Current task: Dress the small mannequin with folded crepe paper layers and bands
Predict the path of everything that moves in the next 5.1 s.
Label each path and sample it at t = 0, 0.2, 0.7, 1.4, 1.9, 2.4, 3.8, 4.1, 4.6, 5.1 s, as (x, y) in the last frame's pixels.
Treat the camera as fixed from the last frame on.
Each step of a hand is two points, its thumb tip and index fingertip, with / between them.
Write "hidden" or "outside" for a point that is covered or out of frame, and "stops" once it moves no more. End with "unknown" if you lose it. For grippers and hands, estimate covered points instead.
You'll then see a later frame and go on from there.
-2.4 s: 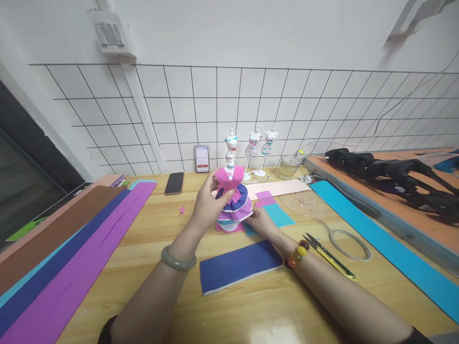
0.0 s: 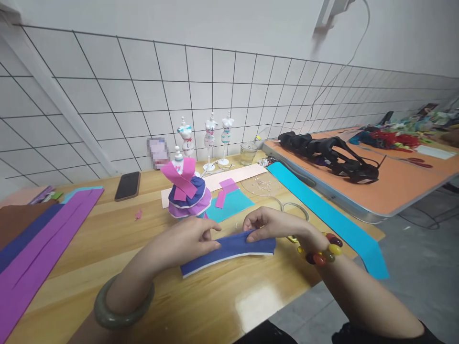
small mannequin in tiered crepe paper dress: (186, 189) (186, 189) (186, 189) (186, 189) (186, 189) (186, 189) (171, 209) (155, 228) (164, 218) (186, 206)
navy crepe paper piece with white edge: (228, 248) (228, 255) (226, 258) (227, 255) (229, 256) (227, 260) (227, 262) (230, 262) (231, 259) (221, 269)
left hand: (222, 244)/(222, 235) (229, 248)/(230, 243) (225, 251)/(227, 248) (223, 246)/(222, 249) (224, 246)/(220, 250) (220, 252)/(218, 257) (155, 188)/(153, 167) (132, 200)/(147, 169) (153, 200)/(158, 176) (185, 193)/(176, 171)
right hand: (248, 245)/(245, 240) (244, 249)/(241, 243) (239, 245)/(239, 244) (230, 242)/(230, 242) (228, 242)/(228, 244) (222, 247)/(222, 249) (219, 254)/(213, 257) (220, 254)/(216, 260) (221, 251)/(212, 259) (213, 261)/(219, 267)

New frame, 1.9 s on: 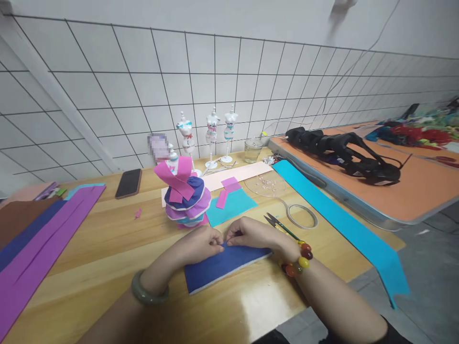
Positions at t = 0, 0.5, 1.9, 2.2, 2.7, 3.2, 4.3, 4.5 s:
small mannequin in tiered crepe paper dress: (184, 193) (184, 193) (165, 212) (146, 233) (156, 222) (179, 209) (179, 201) (179, 200)
navy crepe paper piece with white edge: (227, 263) (218, 273) (220, 276) (226, 276) (226, 274) (206, 292) (215, 278) (217, 278)
left hand: (223, 250)/(219, 254) (219, 257)/(216, 262) (146, 190)/(147, 167) (118, 205)/(139, 169) (142, 204)/(151, 177) (180, 196)/(172, 171) stops
right hand: (228, 246)/(228, 247) (221, 251)/(222, 253) (218, 259)/(211, 261) (218, 259)/(214, 265) (220, 256)/(210, 264) (210, 268)/(216, 273) (212, 263)/(214, 268) (212, 263)/(212, 266)

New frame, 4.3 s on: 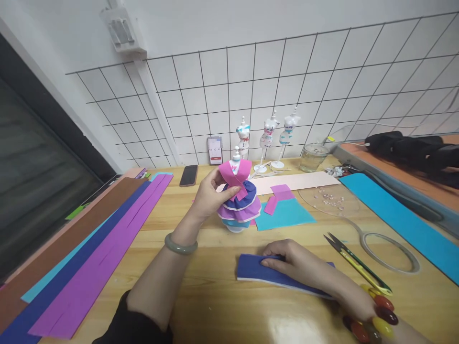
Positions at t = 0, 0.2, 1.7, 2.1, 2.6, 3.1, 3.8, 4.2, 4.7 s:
navy crepe paper piece with white edge: (283, 272) (285, 273) (311, 273) (300, 263) (288, 271) (290, 271) (292, 275) stops
thin roll of double-sided tape: (389, 252) (389, 252) (389, 252) (389, 252) hidden hidden (399, 273) (384, 260) (385, 253)
left hand: (241, 189)/(235, 170) (241, 189)/(235, 169) (284, 240)/(286, 217) (321, 313)/(319, 276) (299, 309)/(288, 288) (307, 283)/(302, 274) (323, 270)/(324, 258) (311, 260)/(324, 258) (310, 254)/(313, 258)
right hand: (262, 262)/(263, 269) (263, 262)/(261, 266) (350, 184)/(350, 181) (351, 185)/(350, 181) (357, 222)/(373, 234) unknown

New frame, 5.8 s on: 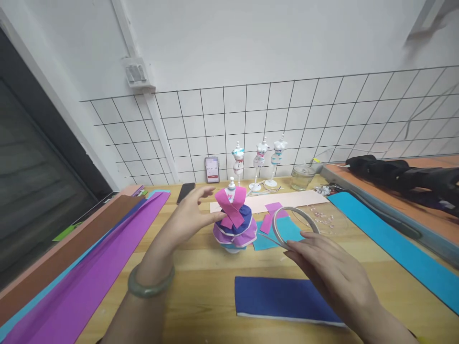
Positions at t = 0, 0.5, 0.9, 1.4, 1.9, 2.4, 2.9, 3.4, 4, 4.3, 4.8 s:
thin roll of double-sided tape: (296, 229) (288, 230) (279, 225) (265, 219) (264, 221) (263, 225) (270, 218) (273, 209) (273, 212) (279, 217) (290, 217)
left hand: (226, 213)/(218, 190) (236, 213)/(235, 198) (237, 212)/(236, 197) (237, 216)/(237, 198) (218, 218)/(222, 197) (234, 231)/(237, 227) (234, 226)/(230, 239) (233, 218)/(228, 228) (230, 216)/(220, 227) (226, 215)/(219, 212) (238, 214)/(233, 194)
right hand: (295, 257)/(286, 247) (299, 258)/(282, 252) (287, 252)/(275, 240) (270, 241)/(268, 239) (269, 241)/(268, 240) (272, 249)/(265, 248) (267, 238)/(265, 233) (264, 223)/(257, 221) (258, 222)/(256, 222) (266, 228)/(267, 228) (275, 228)/(277, 228)

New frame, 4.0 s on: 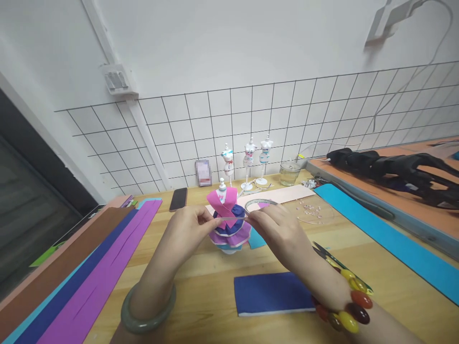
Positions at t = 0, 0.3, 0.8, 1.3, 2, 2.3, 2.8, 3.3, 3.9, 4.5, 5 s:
thin roll of double-sided tape: (263, 208) (269, 213) (276, 213) (266, 217) (251, 223) (245, 226) (252, 245) (264, 245) (255, 234) (248, 232) (247, 228)
left hand: (223, 218)/(214, 229) (220, 217)/(212, 214) (231, 215)/(225, 195) (233, 215)/(227, 198) (229, 226)/(229, 197) (209, 227)/(212, 206) (201, 250)/(202, 235) (211, 257)/(215, 247) (210, 223)/(210, 224) (212, 219)/(211, 219) (212, 216)/(211, 215)
right hand: (251, 220)/(250, 221) (259, 226)/(260, 225) (267, 225)/(269, 224) (252, 216)/(258, 218) (245, 220)/(251, 221) (236, 232)/(243, 237) (241, 266)/(237, 266) (252, 267)/(247, 267) (246, 242)/(243, 228) (240, 233)/(245, 235) (231, 224)/(241, 222)

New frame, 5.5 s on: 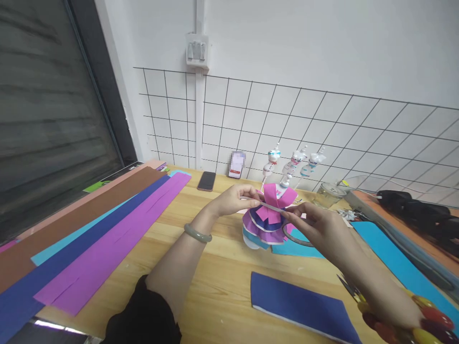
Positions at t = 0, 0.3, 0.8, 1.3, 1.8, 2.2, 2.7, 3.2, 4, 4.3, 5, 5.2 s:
thin roll of double-sided tape: (301, 232) (302, 231) (305, 226) (308, 217) (306, 210) (301, 208) (298, 207) (300, 207) (305, 217) (307, 220) (309, 227) (305, 228)
left hand: (263, 206)/(259, 204) (265, 204)/(260, 203) (266, 202)/(262, 200) (267, 203)/(262, 203) (268, 203)/(263, 202) (268, 202)/(263, 200) (270, 201)/(268, 197) (272, 202)/(271, 195) (274, 199)/(265, 186) (265, 186)/(256, 181) (291, 210)/(280, 196) (284, 207)/(277, 194)
right hand: (284, 214)/(296, 225) (285, 210)/(296, 221) (286, 205)/(295, 213) (291, 204)/(298, 211) (290, 200)/(291, 202) (289, 198)/(288, 203) (286, 198)/(285, 205) (285, 202)/(293, 208) (286, 202)/(287, 208) (289, 201)/(289, 208) (289, 204)/(287, 210) (287, 207)/(283, 211)

